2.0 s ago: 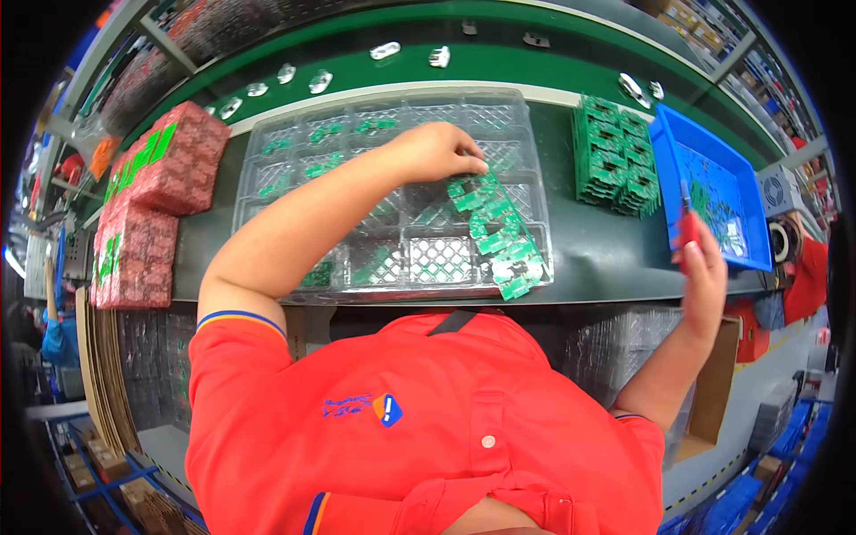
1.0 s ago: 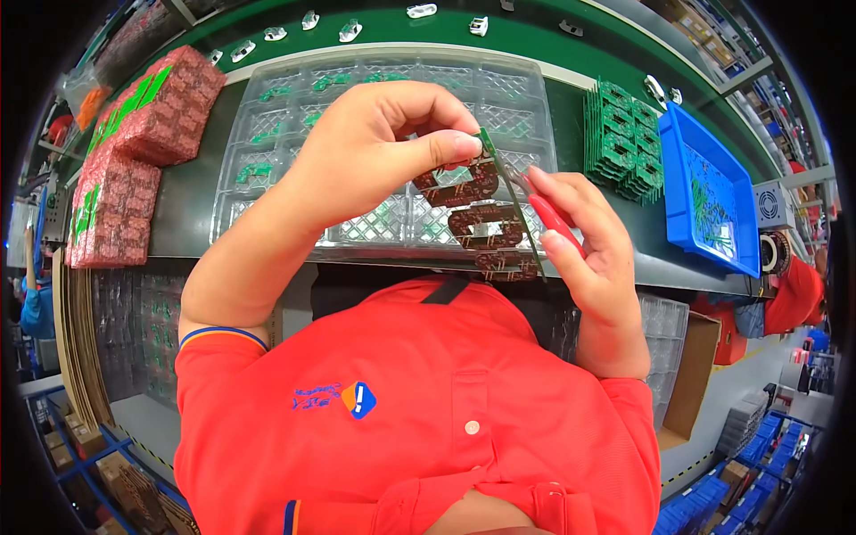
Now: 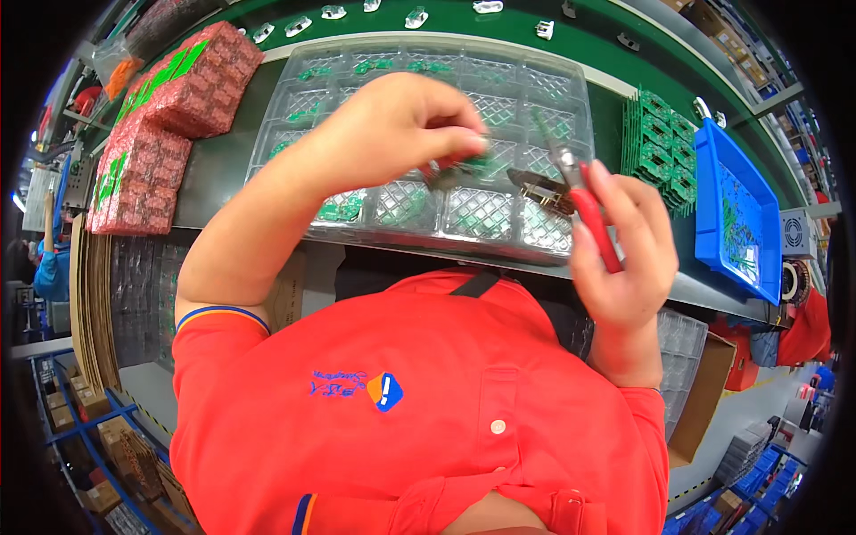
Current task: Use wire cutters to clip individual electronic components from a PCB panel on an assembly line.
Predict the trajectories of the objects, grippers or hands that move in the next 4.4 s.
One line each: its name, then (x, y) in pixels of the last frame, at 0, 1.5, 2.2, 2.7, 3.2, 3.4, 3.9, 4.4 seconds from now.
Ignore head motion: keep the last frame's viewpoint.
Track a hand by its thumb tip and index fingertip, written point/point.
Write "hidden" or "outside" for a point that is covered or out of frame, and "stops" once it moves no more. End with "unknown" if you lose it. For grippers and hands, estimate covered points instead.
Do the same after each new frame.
red-handled wire cutters: (586, 207) (608, 164) (605, 167) (595, 208) (688, 224) (750, 286) (737, 289) (714, 288)
green circuit board strip with rail: (542, 187) (574, 135) (570, 130) (558, 147) (733, 194) (769, 213) hidden hidden
small green circuit board: hidden hidden (552, 146) (485, 161) (494, 156) stops
small green circuit board: hidden hidden hidden (544, 196) (483, 220) stops
left hand: (471, 147)/(464, 152) (572, 117)/(563, 119) (557, 123)/(552, 120) (498, 152)/(502, 139) (499, 206)/(485, 206) (579, 158)/(565, 156) (639, 119)/(623, 121) (647, 106)/(640, 108)
right hand: (590, 222)/(595, 166) (604, 173)/(612, 138) (600, 177)/(604, 144) (596, 224)/(591, 190) (684, 227)/(699, 206) (747, 281)/(759, 271) (739, 293)/(744, 277) (710, 270)/(718, 266)

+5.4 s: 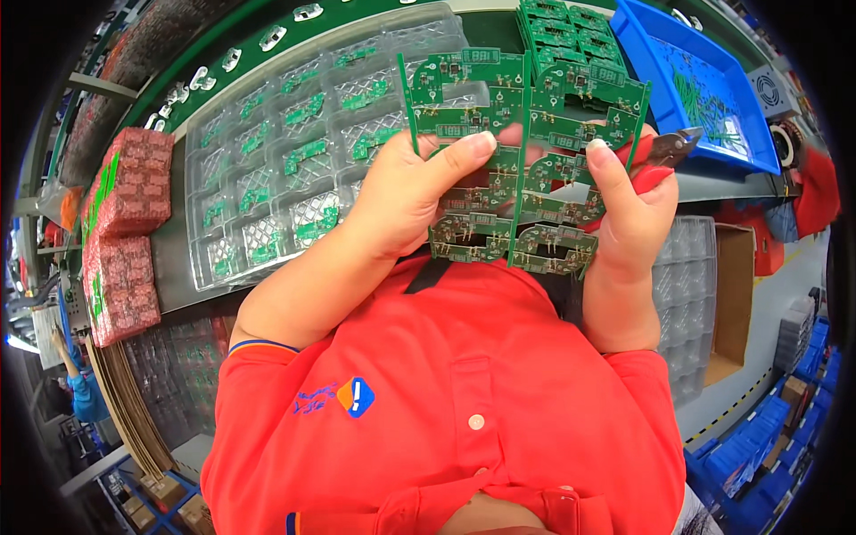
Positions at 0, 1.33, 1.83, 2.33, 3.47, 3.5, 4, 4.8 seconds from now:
red-handled wire cutters: (655, 158) (657, 166) (600, 201) (590, 200) (632, 261) (631, 263) (605, 212) (528, 145)
green circuit board panel: (488, 154) (464, 154) (454, 165) (452, 172) (464, 174) (464, 180) (441, 157) (444, 140)
green circuit board strip with two rails: (575, 167) (533, 150) (521, 187) (518, 189) (584, 159) stops
left hand: (488, 134)/(516, 132) (394, 98)/(446, 103) (415, 163)/(444, 148) (414, 171)/(444, 154) (466, 129)/(482, 120) (467, 124)/(482, 113) (398, 92)/(384, 93) (432, 73)/(428, 89)
right hand: (593, 147)/(600, 127) (679, 148)/(642, 129) (612, 247)/(599, 154) (613, 238)/(591, 154) (658, 242)/(626, 232) (656, 250)/(623, 240) (643, 204)/(598, 180) (537, 176)/(510, 106)

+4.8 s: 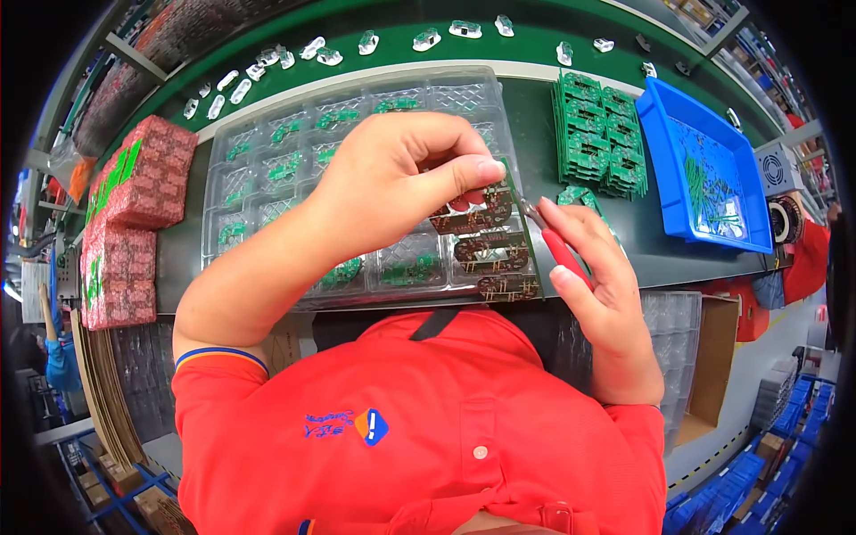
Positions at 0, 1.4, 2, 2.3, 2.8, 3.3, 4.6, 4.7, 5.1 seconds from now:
red-handled wire cutters: (555, 243) (647, 200) (592, 210) (587, 222) (578, 253) (595, 268) (643, 322) (635, 310) (640, 309)
green circuit board panel: (488, 234) (584, 230) (543, 204) (501, 197) (530, 258) (543, 265) (408, 201) (383, 194) (325, 190)
clear plastic compartment tray: (662, 354) (662, 354) (662, 354) (662, 354) (662, 354) (662, 354) (662, 354) (662, 354) (662, 377)
small green circuit board: (471, 207) (468, 137) (465, 118) (463, 109) (461, 93) stops
left hand: (491, 170)/(481, 180) (488, 117)/(482, 111) (542, 146)/(536, 152) (504, 146)/(500, 144) (535, 188)/(525, 186) (518, 192)/(511, 191) (398, 176)/(403, 184) (374, 164)/(381, 170) (306, 165)/(321, 160)
right hand: (557, 271)/(547, 206) (638, 222)/(649, 178) (607, 237)/(586, 198) (605, 249)/(587, 210) (592, 272)/(570, 230) (592, 278)/(594, 240) (623, 320)/(648, 321) (615, 314)/(643, 313) (617, 313)/(642, 310)

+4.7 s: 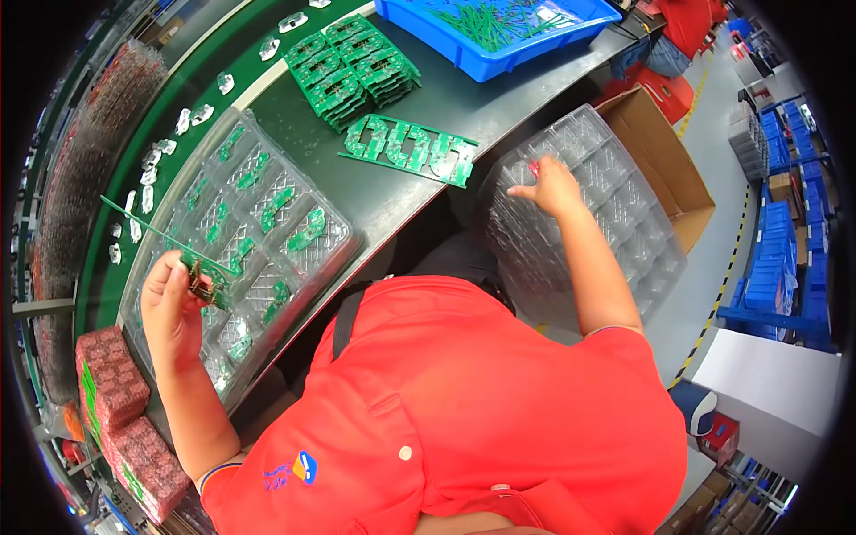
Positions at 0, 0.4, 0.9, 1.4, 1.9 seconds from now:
red-handled wire cutters: (534, 169) (538, 164) (589, 151) (701, 221) (674, 224)
green circuit board panel: (201, 274) (180, 300) (181, 280) (499, 171) (602, 178)
clear plastic compartment tray: (588, 211) (593, 208) (591, 195) (691, 207) (706, 193)
left hand: (177, 263)/(188, 261) (155, 296)/(164, 284) (164, 255)/(180, 260) (561, 143)/(560, 159) (645, 166)/(631, 175)
right hand: (518, 187)/(545, 165) (517, 185)/(542, 163) (561, 168)/(584, 148) (668, 224)/(689, 203) (661, 217)/(674, 208)

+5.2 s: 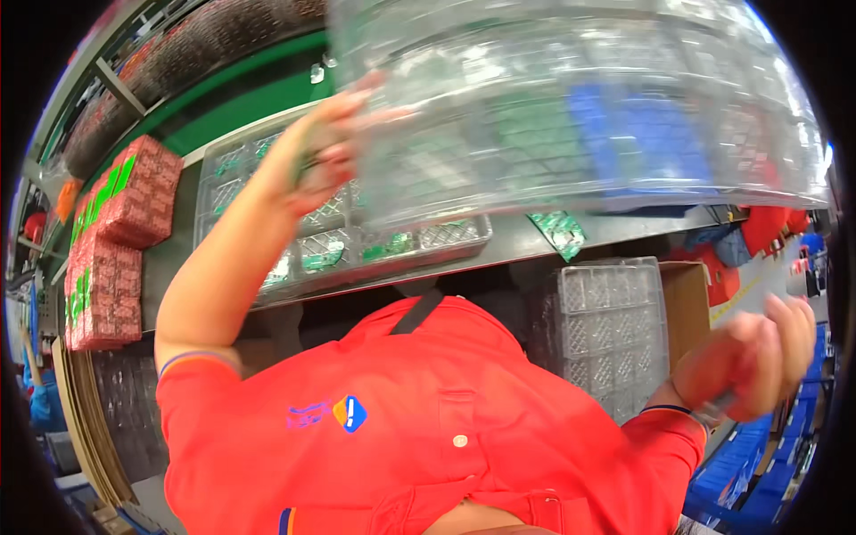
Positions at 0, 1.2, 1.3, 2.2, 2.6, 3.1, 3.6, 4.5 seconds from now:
red-handled wire cutters: (722, 395) (495, 175) (494, 177) (301, 187) (313, 188) (317, 165) (406, 80) (683, 199)
green circuit board panel: (310, 158) (176, 258) (183, 257) (236, 188) (290, 208) (283, 159) hidden hidden
green circuit board strip with two rails: (558, 233) (558, 233) (558, 233) (558, 233) (558, 233) (558, 233) (558, 233) (541, 201)
clear plastic compartment tray: (568, 114) (317, 182) (315, 187) (318, 178) stops
small green circuit board: hidden hidden hidden (231, 189) (258, 189) (216, 149) hidden hidden
small green circuit board: hidden hidden hidden (237, 202) (285, 243) (278, 185) (218, 149) hidden
left hand: (344, 101)/(365, 82) (187, 229)/(199, 231) (191, 230)/(201, 234) (221, 177)/(237, 167) (240, 166)/(255, 164) (224, 141)/(227, 136) (220, 140)/(227, 134) (497, 200)/(546, 170)
right hand: (744, 309)/(757, 311) (475, 187)/(477, 160) (478, 183)/(479, 157) (305, 213)/(289, 163) (314, 199)/(311, 187) (317, 186)/(307, 151) (415, 87)/(394, 48) (675, 214)/(686, 174)

